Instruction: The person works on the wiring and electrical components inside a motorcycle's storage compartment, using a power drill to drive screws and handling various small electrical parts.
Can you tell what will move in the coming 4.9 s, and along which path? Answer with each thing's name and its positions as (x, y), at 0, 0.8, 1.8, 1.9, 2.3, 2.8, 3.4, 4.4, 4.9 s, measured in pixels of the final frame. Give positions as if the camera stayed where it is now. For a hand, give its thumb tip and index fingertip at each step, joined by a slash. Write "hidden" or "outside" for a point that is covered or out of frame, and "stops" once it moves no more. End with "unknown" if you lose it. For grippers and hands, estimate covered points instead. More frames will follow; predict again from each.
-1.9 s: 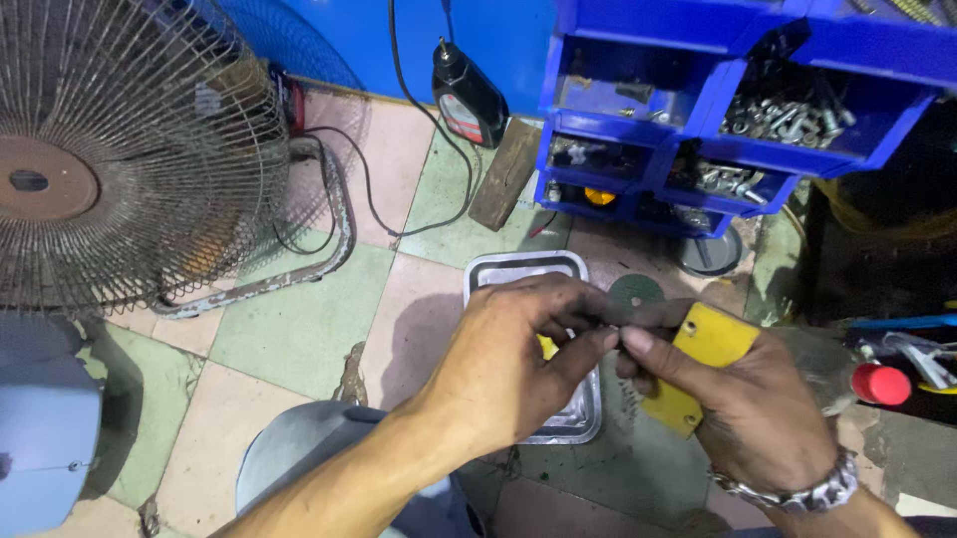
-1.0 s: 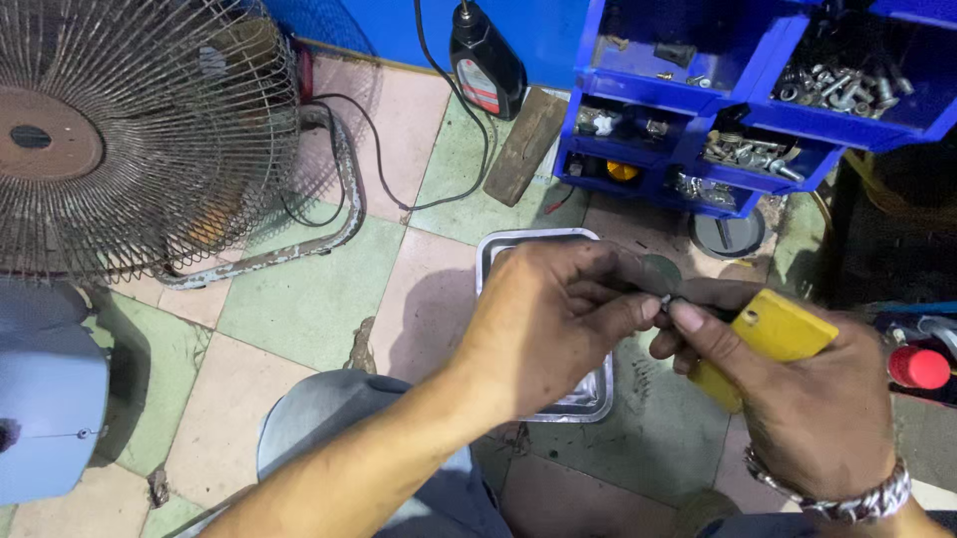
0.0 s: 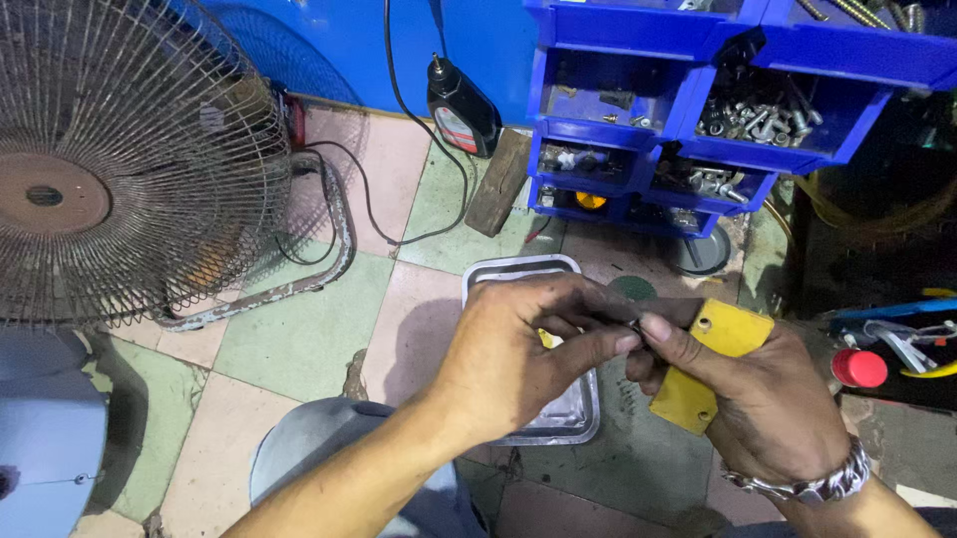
yellow rectangular plastic cover: (710, 365) (701, 371) (720, 377) (723, 379) (730, 383) (699, 394) (699, 401) (691, 404) (683, 399)
small metal screw: (634, 326) (641, 335) (658, 345) (660, 344) (671, 348) (629, 347) (634, 352) (626, 354) (620, 350)
left hand: (627, 345)/(631, 319) (635, 358)/(624, 336) (642, 366)/(632, 328) (647, 368)/(637, 333) (660, 370)/(641, 340) (634, 378)/(632, 343) (627, 375)/(638, 344) (630, 376)/(628, 348) (632, 373)/(625, 339)
right hand: (661, 323)/(646, 314) (672, 332)/(645, 338) (688, 337)/(662, 356) (684, 334)/(663, 359) (700, 338)/(671, 358) (654, 355)/(641, 356) (653, 357)/(642, 355) (647, 358)/(625, 365) (644, 350)/(620, 358)

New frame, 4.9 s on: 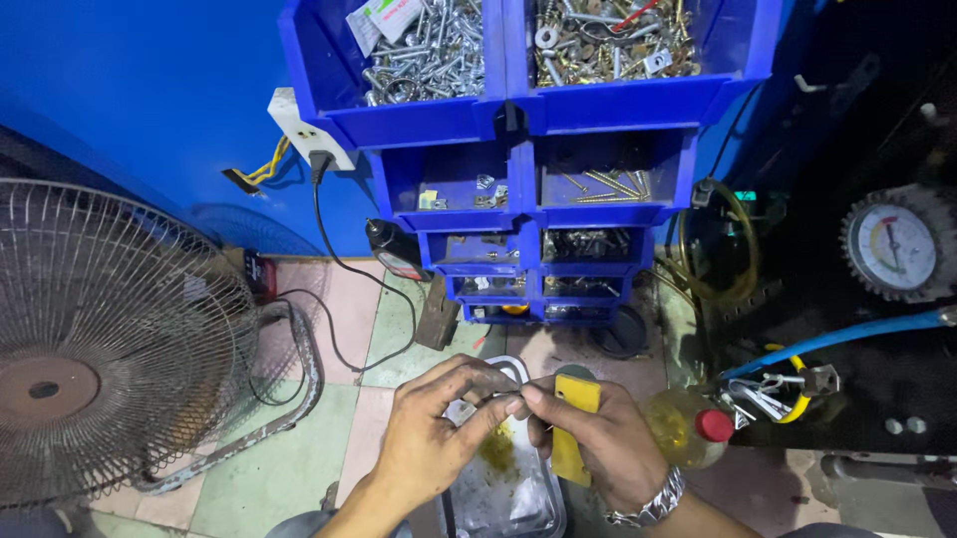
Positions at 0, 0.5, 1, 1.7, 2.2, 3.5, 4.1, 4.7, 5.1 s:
yellow rectangular plastic cover: (574, 429) (571, 418) (578, 430) (579, 410) (573, 406) outside outside outside hidden
left hand: (513, 408)/(506, 382) (509, 413)/(503, 390) (510, 419)/(502, 405) (518, 411)/(515, 399) (518, 406)/(514, 390) outside outside unknown
right hand: (535, 392)/(524, 402) (529, 398)/(523, 403) (538, 410)/(533, 417) (540, 391)/(536, 396) (538, 390)/(533, 390) outside outside outside unknown

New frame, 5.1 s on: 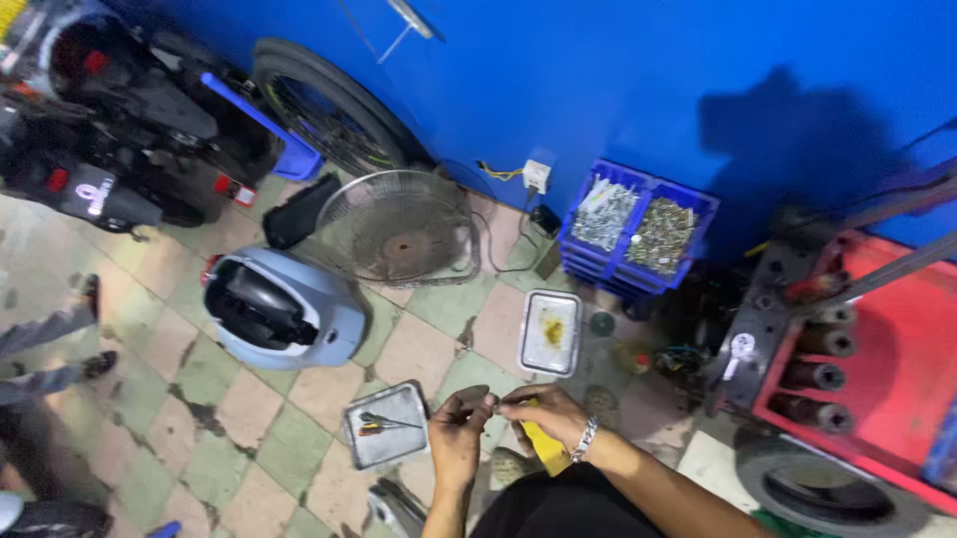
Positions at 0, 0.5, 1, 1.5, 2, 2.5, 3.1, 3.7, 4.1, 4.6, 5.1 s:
yellow rectangular plastic cover: (544, 439) (509, 448) (517, 443) (526, 437) (539, 436) (538, 421) (539, 432) (541, 424) (537, 421) (507, 423) (499, 427)
small metal screw: (495, 407) (470, 396) (477, 407) (483, 422) (489, 418) (494, 408) (490, 408) (493, 405) (484, 402) (491, 411) hidden
left hand: (489, 404)/(486, 397) (466, 396)/(462, 386) (472, 409)/(471, 405) (484, 429)/(478, 421) (482, 421)/(479, 412) (493, 418)/(493, 409) (489, 412)/(487, 406) (485, 410)/(487, 397) (480, 412)/(480, 401) (488, 421)/(487, 409) (469, 434)/(463, 414)
right hand: (508, 412)/(505, 412) (478, 400)/(475, 404) (483, 402)/(482, 404) (481, 414)/(487, 410) (493, 414)/(494, 416) (499, 410)/(500, 411) (494, 403)/(495, 415) (499, 397)/(502, 401) (521, 357)/(501, 391) (489, 365)/(465, 361) (475, 373)/(458, 341)

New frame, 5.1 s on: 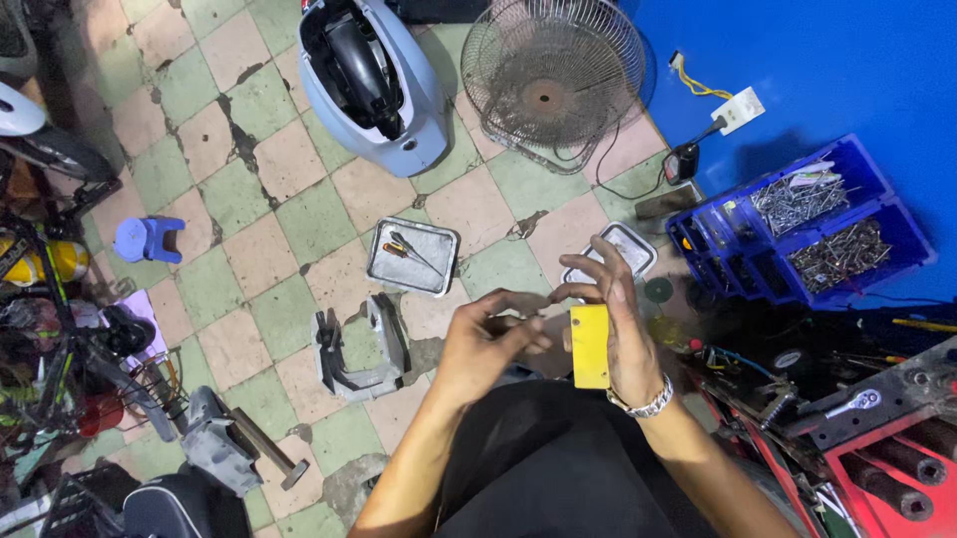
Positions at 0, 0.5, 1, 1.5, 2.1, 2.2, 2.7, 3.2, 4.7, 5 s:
yellow rectangular plastic cover: (591, 347) (580, 352) (569, 352) (524, 360) (463, 402) (462, 405) (492, 496) outside outside outside
left hand: (542, 330)/(542, 308) (571, 348)/(558, 331) (542, 364)/(528, 334) (503, 396)/(498, 381) (439, 439)/(432, 440) (434, 458)/(426, 457) outside outside outside outside
right hand: (618, 285)/(595, 239) (578, 342)/(593, 250) (599, 346)/(567, 329) (540, 367)/(526, 351) (461, 411)/(457, 390) (458, 414)/(449, 393) (501, 505)/(481, 490) outside outside outside

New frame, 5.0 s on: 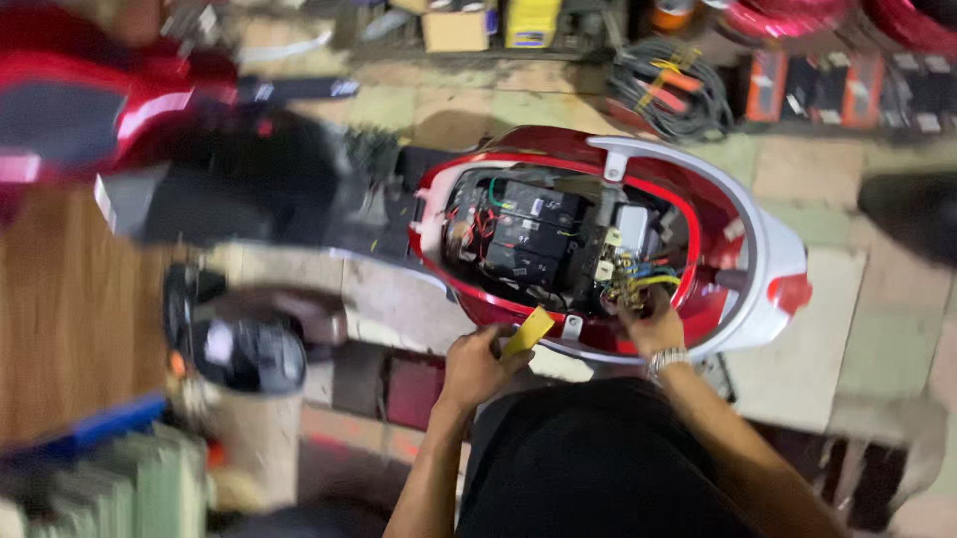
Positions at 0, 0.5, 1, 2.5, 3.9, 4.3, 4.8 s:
yellow rectangular plastic cover: (528, 333) (563, 257) (593, 258) (583, 255) (556, 263) (544, 237) (544, 237)
gray and red cordless drill: hidden hidden hidden hidden (550, 486) (548, 485) (508, 487)
left hand: (528, 357)/(509, 330) (545, 268)/(549, 234) (575, 258)/(600, 240) (578, 273)/(598, 259) (552, 273)/(574, 249) (497, 238)/(493, 239) (494, 260)/(498, 261)
right hand: (621, 306)/(639, 290) (628, 282)/(644, 281) (590, 284)/(607, 281) (582, 280)/(608, 281) (525, 461)/(529, 504) (530, 469)/(534, 493) (491, 458)/(511, 474)

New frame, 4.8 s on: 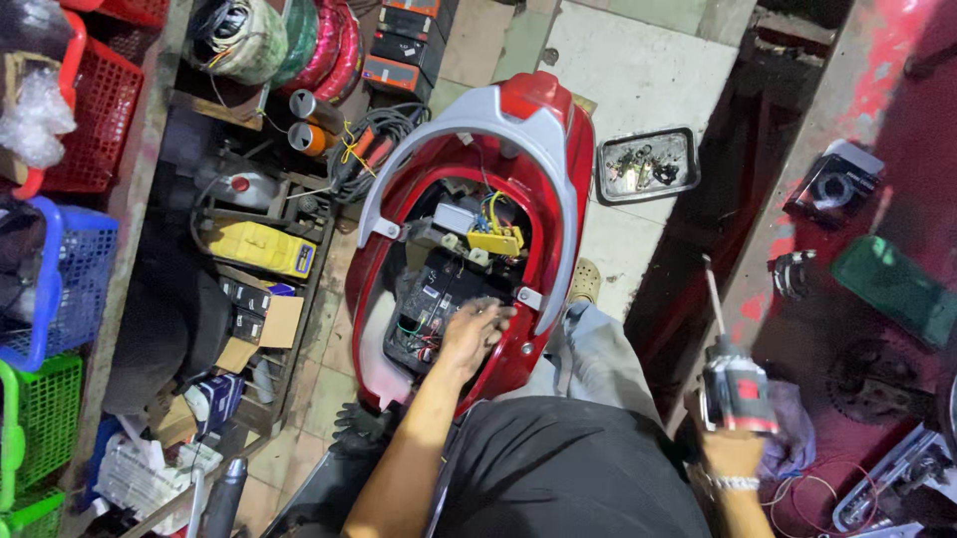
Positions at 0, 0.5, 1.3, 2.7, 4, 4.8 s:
yellow rectangular plastic cover: (493, 242) (493, 242) (493, 242) (493, 242) (521, 248) (530, 253)
gray and red cordless drill: (736, 395) (668, 455) (636, 444) (595, 440) (543, 368) (513, 355)
left hand: (493, 308)/(498, 302) (481, 309)/(490, 303) (492, 306)/(501, 314) (501, 273)/(501, 268) (509, 268)/(505, 243) (515, 273)/(497, 242)
right hand: (695, 396)/(723, 383) (643, 473)/(641, 447) (632, 472)/(628, 449) (595, 459)/(607, 413) (562, 395)/(569, 352) (549, 379)/(554, 356)

